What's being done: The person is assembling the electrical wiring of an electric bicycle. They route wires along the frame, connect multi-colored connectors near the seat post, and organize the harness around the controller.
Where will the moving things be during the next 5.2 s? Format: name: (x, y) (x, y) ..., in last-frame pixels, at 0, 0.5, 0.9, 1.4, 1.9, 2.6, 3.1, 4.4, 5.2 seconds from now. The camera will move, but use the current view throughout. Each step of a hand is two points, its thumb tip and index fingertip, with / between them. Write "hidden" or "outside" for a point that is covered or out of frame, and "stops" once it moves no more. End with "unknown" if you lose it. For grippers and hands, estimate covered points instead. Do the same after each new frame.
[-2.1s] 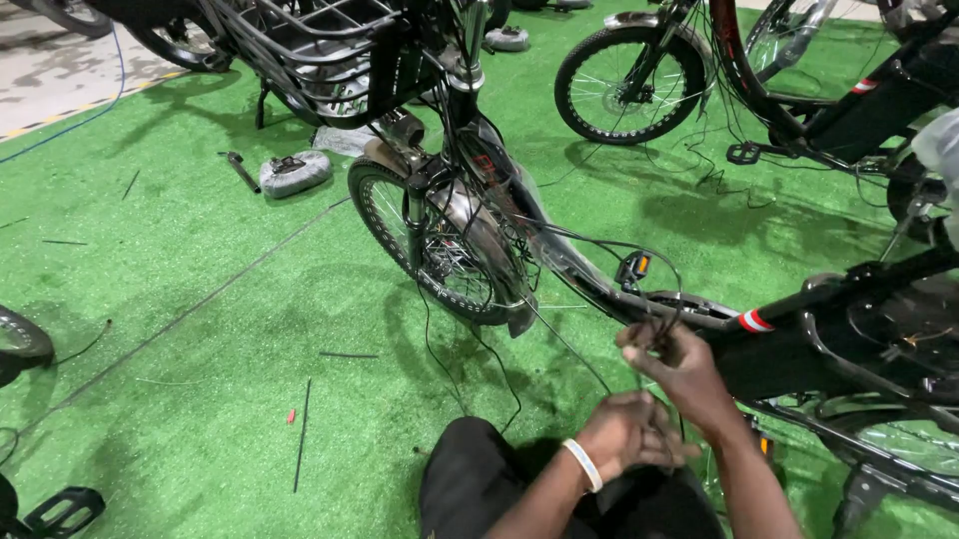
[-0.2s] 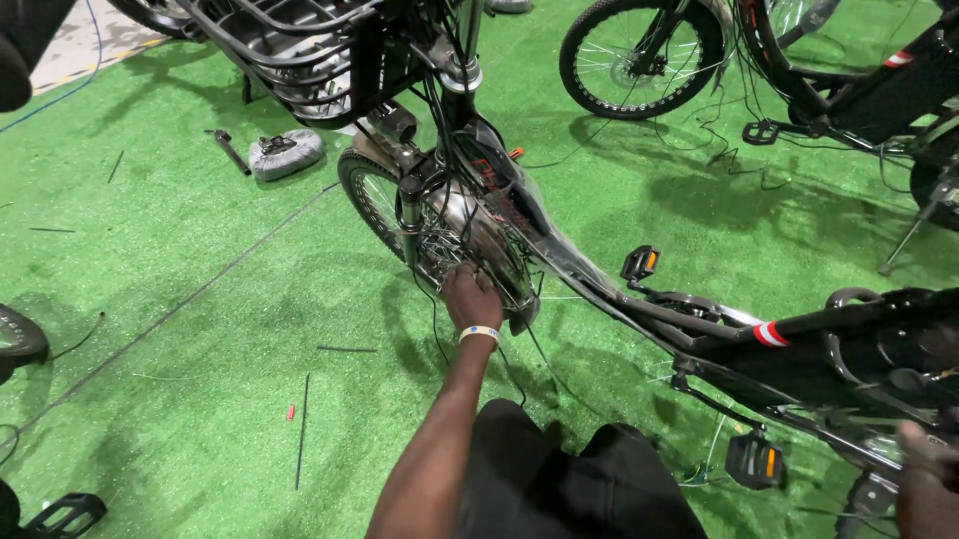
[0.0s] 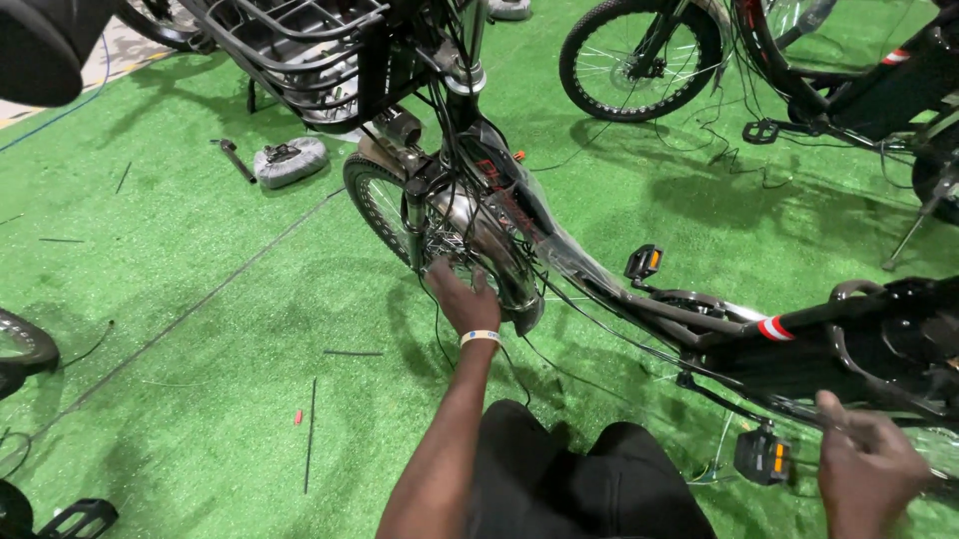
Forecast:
bundle of thin black cables: (629, 341) (589, 322) (588, 287) (514, 321) (461, 266) (489, 279) (558, 317) (502, 331) (492, 261)
left hand: (475, 271)/(452, 257) (437, 251)/(439, 255) (460, 256)/(445, 259) (475, 264)/(463, 252) (425, 272)/(411, 264) (415, 226)/(415, 216) (514, 295)/(511, 270) (465, 253)/(461, 248) (479, 279)/(496, 280)
right hand: (814, 403)/(834, 416) (655, 349)/(642, 329) (811, 316)/(828, 323) (534, 331)/(542, 317) (440, 249)/(441, 243) (562, 171)/(563, 181) (595, 312)/(607, 331) (548, 334)/(537, 336) (484, 190)/(474, 205)

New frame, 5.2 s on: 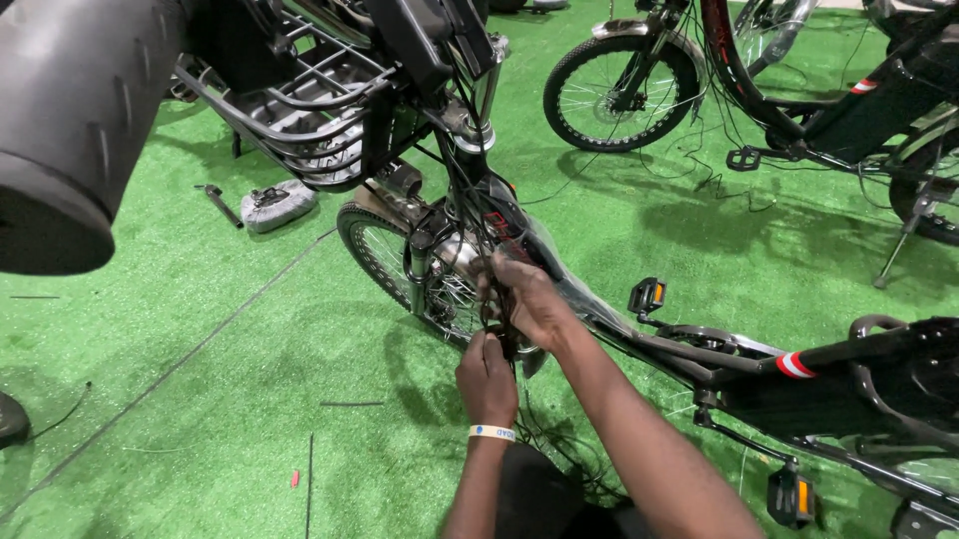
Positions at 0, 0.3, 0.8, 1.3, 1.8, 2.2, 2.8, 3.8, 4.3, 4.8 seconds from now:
bundle of thin black cables: (502, 322) (495, 316) (581, 382) (621, 444) (773, 364) (856, 432) (809, 498) (844, 470) (696, 489) (751, 511)
left hand: (489, 341)/(506, 341) (475, 337)/(484, 332) (483, 340)/(467, 337) (611, 428)/(621, 417) (662, 297)/(664, 284) (775, 426)/(750, 397) (818, 484)/(828, 484) (648, 369)/(666, 375) (602, 451)/(602, 451) (641, 408)/(650, 426)
right hand: (493, 253)/(481, 265) (486, 257)/(495, 266) (594, 403)/(585, 429) (632, 462)/(631, 481) (929, 507)/(931, 508) outside (844, 521)/(831, 526) outside outside outside

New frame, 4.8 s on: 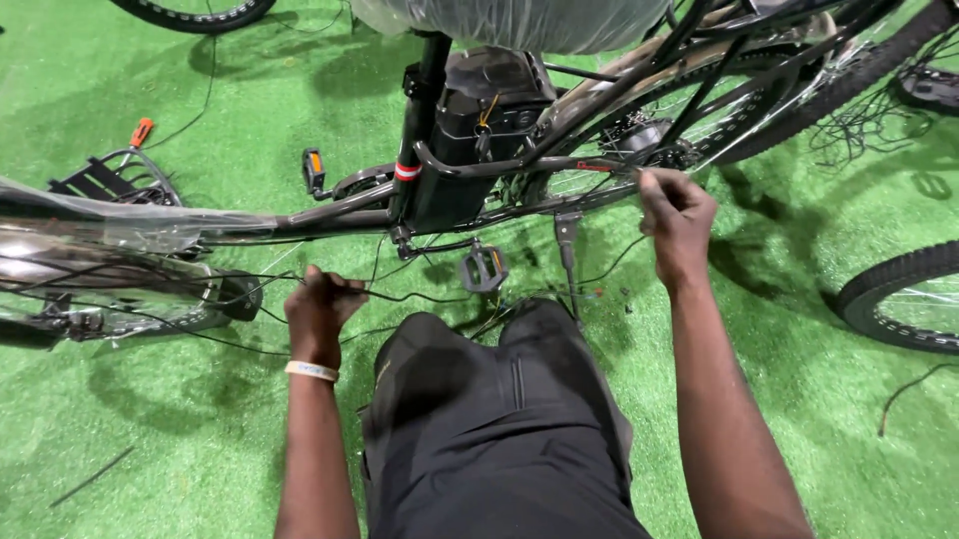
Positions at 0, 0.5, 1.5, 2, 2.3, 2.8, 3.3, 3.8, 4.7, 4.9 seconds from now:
bundle of thin black cables: (420, 296) (421, 292) (380, 260) (382, 294) (364, 299) (409, 292) (425, 260) (435, 262) (409, 248) (405, 239)
left hand: (316, 270)/(332, 280) (352, 276)/(373, 290) (198, 272)/(232, 268) (313, 303)/(332, 305) (308, 306)/(323, 308) (374, 293)/(377, 290) (485, 246)/(493, 241) (515, 266)/(509, 262) (484, 250)/(496, 249) (482, 219)/(488, 222)
right hand: (643, 172)/(640, 174) (643, 111)/(634, 108) (579, 241)/(577, 240) (494, 242)/(495, 241) (475, 266)/(486, 271) (523, 256)/(529, 263) (522, 270)/(517, 259) (523, 262)/(520, 253) (488, 195)/(488, 195) (469, 175)/(468, 179)

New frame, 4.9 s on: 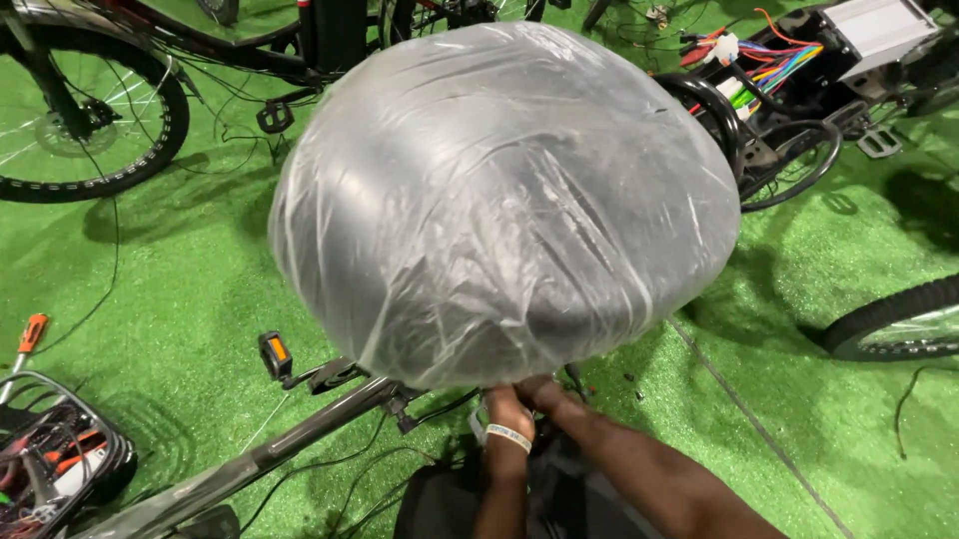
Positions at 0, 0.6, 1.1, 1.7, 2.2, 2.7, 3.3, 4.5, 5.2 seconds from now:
bundle of thin black cables: (435, 413) (475, 400) (484, 336) (518, 333) (499, 382) (493, 372) (457, 418) (437, 420) (425, 421)
left hand: (512, 368)/(513, 362) (537, 336)/(538, 341) (497, 307)/(504, 310) (535, 313)/(542, 315) (551, 319)/(540, 305) (529, 325)/(526, 318) (532, 335)/(528, 332) (538, 306)/(539, 294) (525, 314)/(517, 301)
right hand: (488, 326)/(485, 327) (575, 343)/(576, 320) (601, 245)/(594, 246) (619, 280)/(641, 269) (588, 269)/(586, 258) (582, 264)/(579, 261) (590, 281)/(580, 286) (573, 286)/(580, 305) (574, 290)/(575, 296)

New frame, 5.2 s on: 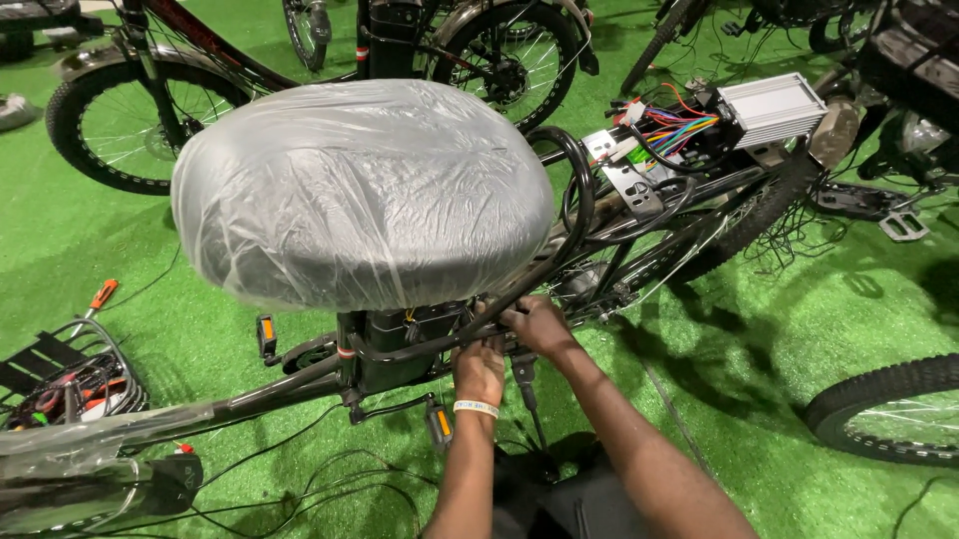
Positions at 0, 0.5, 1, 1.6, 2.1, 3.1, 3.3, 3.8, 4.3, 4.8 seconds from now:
bundle of thin black cables: (352, 419) (427, 376) (509, 319) (619, 203) (607, 199) (645, 165) (646, 164) (641, 169) stops
left hand: (481, 342)/(475, 329) (511, 345)/(507, 342) (606, 265)/(590, 238) (584, 220)/(574, 219) (596, 193)/(596, 186) (599, 199)/(603, 193) (612, 194)/(617, 197) (626, 206)/(618, 195) (616, 206)/(613, 200) (615, 205)/(616, 201)
right hand: (496, 320)/(502, 326) (585, 282)/(583, 278) (635, 243)/(625, 235) (678, 198)/(674, 187) (672, 200)/(685, 212) (706, 131)/(688, 132) (710, 127)/(684, 135) (700, 133)/(675, 138) (700, 126)/(679, 135) (688, 145)/(667, 143)

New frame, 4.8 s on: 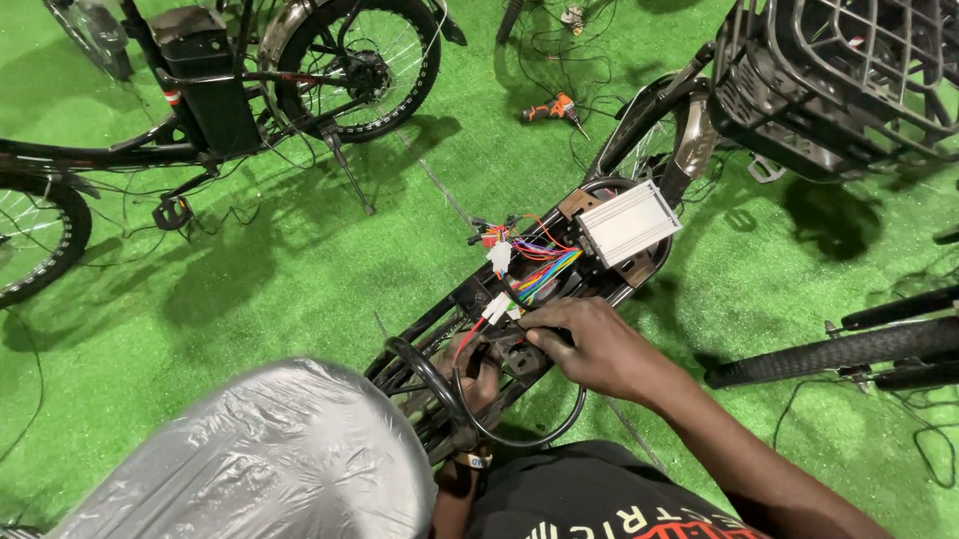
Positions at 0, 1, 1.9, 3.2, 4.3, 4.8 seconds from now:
bundle of thin black cables: (502, 332) (527, 315) (541, 328) (576, 294) (547, 315) (532, 325)
thick black power cable with white connector: (554, 434) (554, 434) (554, 434) (554, 434) (575, 448) (587, 449)
left hand: (490, 348)/(490, 343) (519, 392)/(490, 366) (540, 459)/(526, 473) (535, 332)/(505, 315) (556, 329)/(537, 299) (522, 344)/(550, 313)
right hand: (540, 342)/(521, 327) (556, 307)/(547, 295) (565, 332)/(560, 319) (607, 264)/(575, 289) (561, 321)/(535, 296) (522, 290)/(514, 243)

